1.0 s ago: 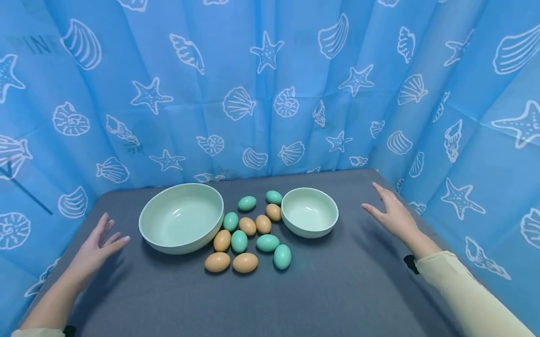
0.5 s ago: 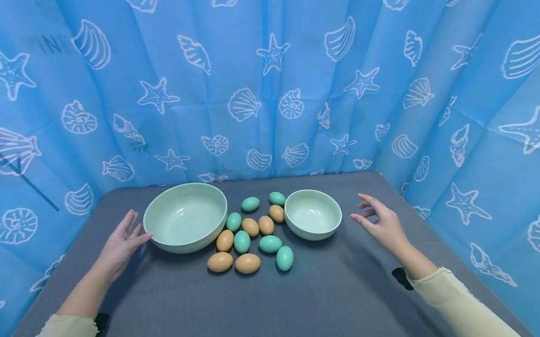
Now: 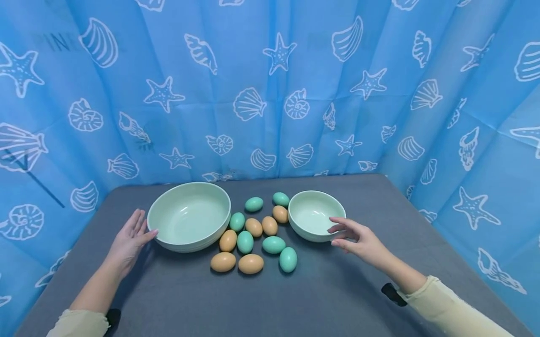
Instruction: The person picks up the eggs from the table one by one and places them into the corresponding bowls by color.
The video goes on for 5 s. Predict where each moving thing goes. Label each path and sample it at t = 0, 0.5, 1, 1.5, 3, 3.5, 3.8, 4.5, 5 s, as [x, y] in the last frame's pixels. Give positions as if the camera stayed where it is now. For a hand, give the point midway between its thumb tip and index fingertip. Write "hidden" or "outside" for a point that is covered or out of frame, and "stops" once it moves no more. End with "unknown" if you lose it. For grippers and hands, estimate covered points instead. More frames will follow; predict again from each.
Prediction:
green egg: [288, 259] [288, 259] [288, 259] [287, 259] [285, 241] [271, 229] [263, 222] [243, 209] [233, 206]
right hand: [337, 230] [314, 242] [299, 251] [290, 257] [286, 241] [273, 227] [266, 218] [246, 205] [237, 202]

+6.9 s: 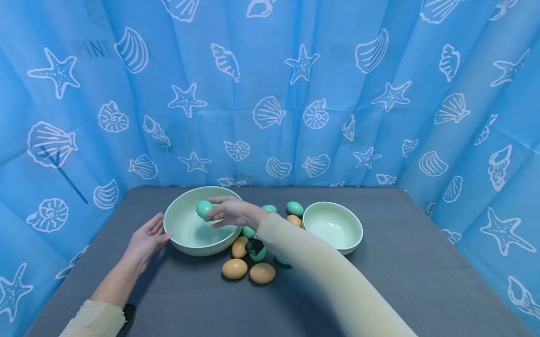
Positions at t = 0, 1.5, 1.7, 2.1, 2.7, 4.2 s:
green egg: [204, 210] [199, 234] [200, 236] [201, 234] [206, 236] [206, 236]
right hand: [211, 206] [206, 231] [207, 232] [210, 229] [221, 218] [283, 210]

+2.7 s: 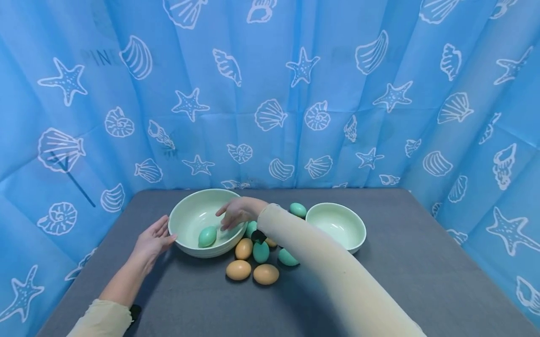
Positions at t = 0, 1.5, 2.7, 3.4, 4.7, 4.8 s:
right hand: [225, 220] [285, 212] [296, 248] [294, 254] stops

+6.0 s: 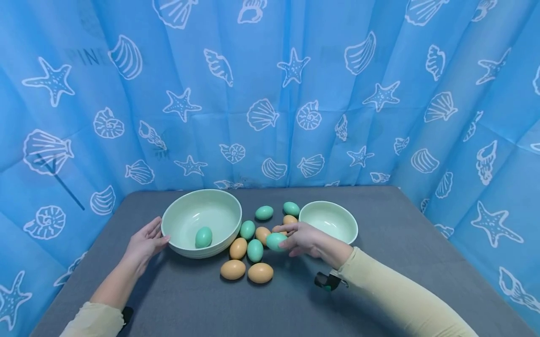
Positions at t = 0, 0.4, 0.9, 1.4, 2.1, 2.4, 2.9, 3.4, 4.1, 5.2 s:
green egg: [278, 242] [271, 232] [261, 222] [252, 217] [237, 213] [230, 211] [223, 208] [212, 207] [206, 212] [209, 222]
right hand: [282, 239] [276, 228] [266, 218] [257, 213] [242, 208] [236, 206] [228, 203] [220, 202] [213, 208] [218, 218]

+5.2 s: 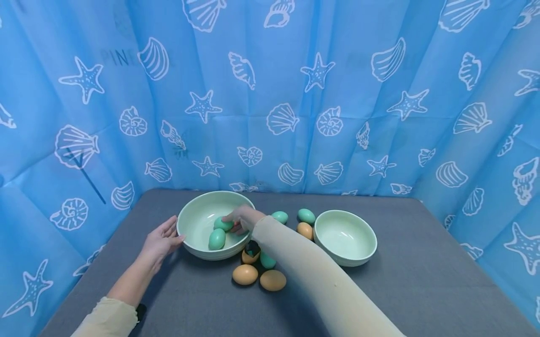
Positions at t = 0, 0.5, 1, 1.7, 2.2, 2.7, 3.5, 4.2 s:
green egg: [267, 259] [267, 259] [267, 259] [267, 259] [267, 259] [267, 259] [269, 255] [269, 245]
right hand: [232, 220] [238, 218] [242, 216] [256, 211] [267, 228] [272, 250] [270, 255] [270, 244]

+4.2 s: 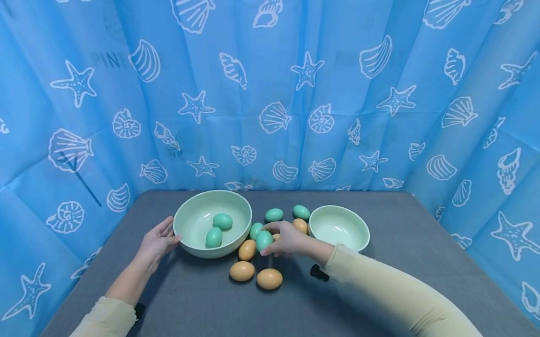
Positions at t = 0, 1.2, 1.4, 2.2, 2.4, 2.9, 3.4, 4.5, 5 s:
green egg: [264, 242] [235, 216] [232, 216] [222, 225] [223, 225] [218, 233] [216, 238] stops
right hand: [265, 241] [235, 216] [233, 216] [224, 226] [225, 227] [221, 235] [219, 240] [228, 226] [241, 211]

